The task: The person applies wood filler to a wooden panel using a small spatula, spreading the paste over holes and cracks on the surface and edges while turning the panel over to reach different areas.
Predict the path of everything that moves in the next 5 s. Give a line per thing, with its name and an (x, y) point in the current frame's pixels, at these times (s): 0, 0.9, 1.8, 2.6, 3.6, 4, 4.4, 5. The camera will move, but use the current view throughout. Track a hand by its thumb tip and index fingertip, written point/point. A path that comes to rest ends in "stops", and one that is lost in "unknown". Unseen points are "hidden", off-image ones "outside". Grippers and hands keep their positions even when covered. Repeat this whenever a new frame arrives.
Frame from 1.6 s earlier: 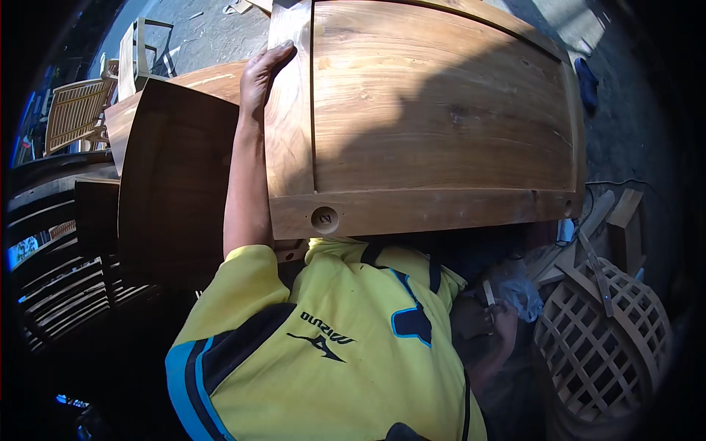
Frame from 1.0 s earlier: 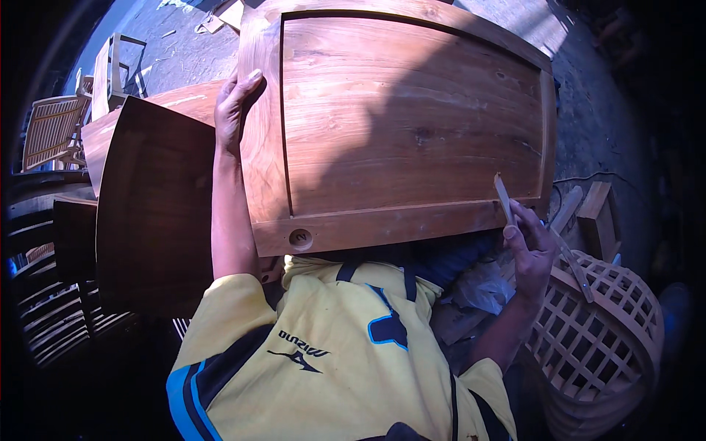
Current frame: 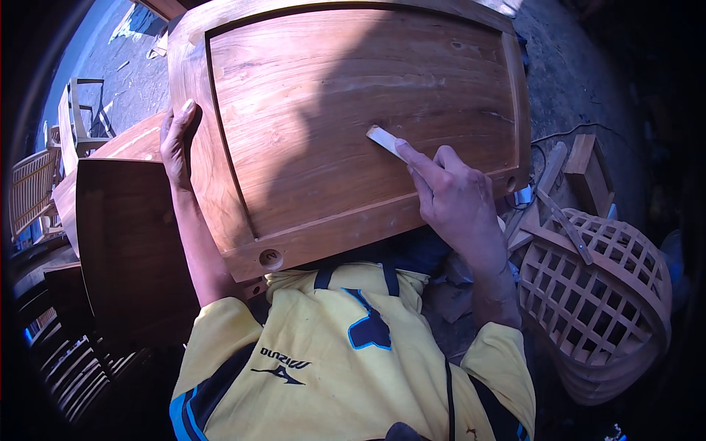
framed wooden door panel: (359, 121) (362, 119) (312, 102) (332, 105) (356, 116) (344, 124) (342, 125) (340, 129)
small flat spatula: (395, 147) (423, 148) (521, 239) hidden (446, 258) (319, 269) (316, 270) (316, 275)
left hand: (183, 107)/(192, 94) (184, 108)/(193, 96) (141, 140)/(147, 119) (159, 127)/(172, 107) (195, 115)/(202, 98) stops
right hand: (418, 173)/(407, 146) (445, 169)/(431, 142) (522, 253)/(522, 246) (435, 262)/(434, 262) (454, 282)/(448, 259) (353, 281)/(324, 264) (348, 287)/(317, 266) (356, 292)/(317, 269)

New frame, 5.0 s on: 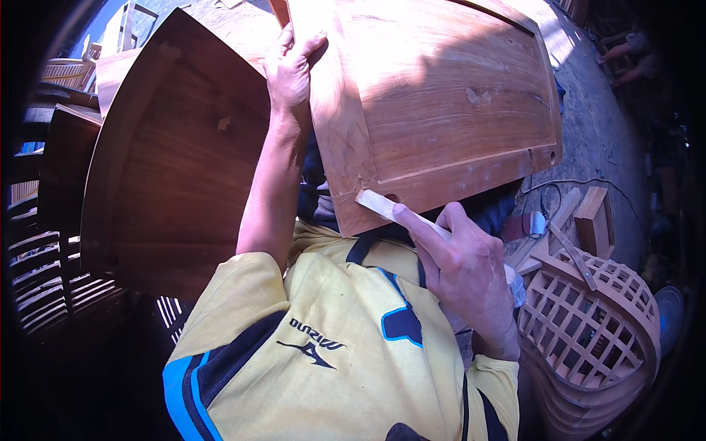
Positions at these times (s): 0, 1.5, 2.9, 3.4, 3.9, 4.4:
framed wooden door panel: (439, 94) (426, 93) (437, 113) (416, 120) stops
small flat spatula: (395, 212) (498, 196) (548, 208) (568, 120) (566, 115) (560, 110)
left hand: (315, 34)/(320, 21) (263, 47)/(280, 37) (233, 83)/(232, 73) (250, 27)/(250, 27) stops
right hand: (427, 241)/(403, 202) (503, 223)/(502, 192) (548, 216)/(538, 211) (570, 132)/(573, 123) (571, 125)/(569, 118) (564, 123)/(564, 113)

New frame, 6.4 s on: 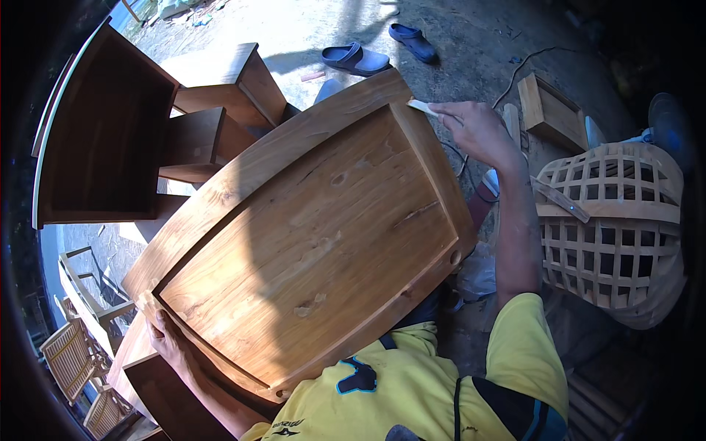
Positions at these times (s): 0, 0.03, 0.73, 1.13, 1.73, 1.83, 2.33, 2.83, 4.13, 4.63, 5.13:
framed wooden door panel: (309, 240) (308, 242) (305, 255) hidden hidden hidden hidden hidden hidden hidden hidden
small flat spatula: (430, 110) (428, 107) (377, 177) (456, 203) (443, 222) (444, 217) (448, 224) (444, 218) (436, 230) (450, 220) (444, 214)
right hand: (443, 114)/(434, 103) (445, 115)/(436, 104) (395, 191)/(383, 169) (468, 218)/(459, 198) (452, 240)/(449, 218) (450, 235)/(448, 215) (458, 236)/(455, 217) (453, 236)/(453, 217) (443, 249)/(439, 226) (458, 237)/(452, 215) (453, 235)/(449, 215)

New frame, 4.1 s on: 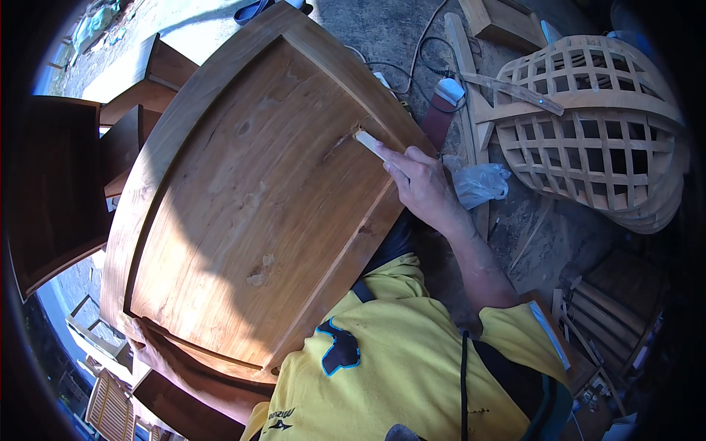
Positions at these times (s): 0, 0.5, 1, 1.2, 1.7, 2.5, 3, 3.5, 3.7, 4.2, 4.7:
small flat spatula: (377, 148) (390, 133) (381, 128) (374, 133) (368, 153) (351, 158) (340, 166) (354, 152) (376, 134) (380, 137) (463, 155)
right hand: (392, 167)/(379, 143) (406, 149)/(391, 127) (399, 149)/(387, 128) (392, 150)/(380, 129) (384, 171)/(371, 146) (368, 184)/(356, 157) (360, 192)/(347, 162) (380, 164)/(358, 145) (402, 147)/(383, 131) (399, 153)/(386, 133) (465, 169)/(469, 147)

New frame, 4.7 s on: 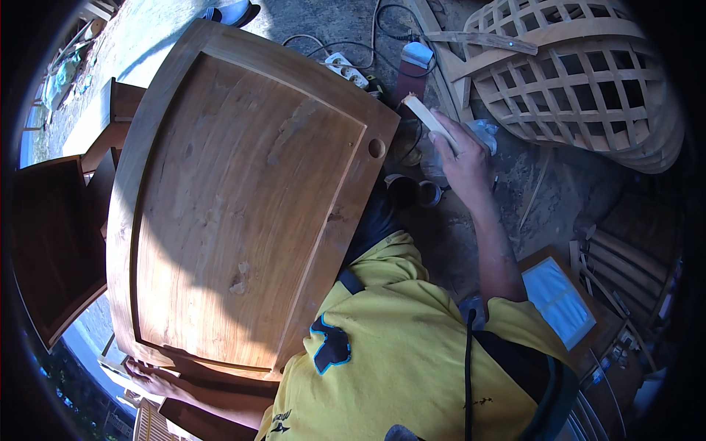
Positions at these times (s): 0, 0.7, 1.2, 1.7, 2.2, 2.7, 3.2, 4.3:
framed wooden door panel: hidden (244, 210) (245, 211) (248, 203) (232, 213) (234, 232) (234, 237) (225, 247)
small flat spatula: (429, 119) (390, 121) (398, 126) (400, 133) (326, 99) (241, 165) (254, 194) (355, 38)
right hand: (435, 134)/(435, 110) (401, 134)/(397, 116) (409, 138)/(401, 121) (412, 143)/(404, 126) (338, 115)/(327, 88) (261, 168)/(235, 149) (280, 196)/(249, 189) (347, 46)/(346, 50)

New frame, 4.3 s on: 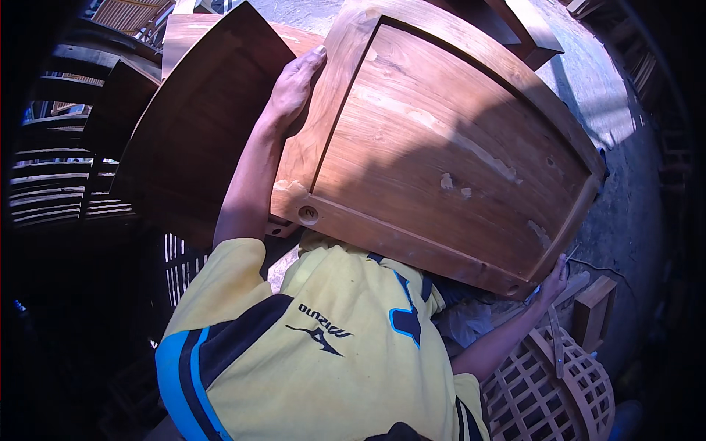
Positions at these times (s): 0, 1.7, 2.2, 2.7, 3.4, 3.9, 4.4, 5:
framed wooden door panel: (447, 154) (648, 146) (571, 117) (579, 74) (573, 76) (578, 81) (570, 77) (575, 82)
small flat spatula: (566, 260) hidden (664, 157) (666, 124) (621, 62) (637, 72) (606, 57) (615, 59)
left hand: (318, 52)/(332, 48) (502, 132)/(507, 133) (491, 138)/(487, 135) (536, 38)/(524, 12) (548, 57)/(540, 29) (549, 59)/(542, 31) (546, 58)/(540, 30) (552, 66)/(545, 35)

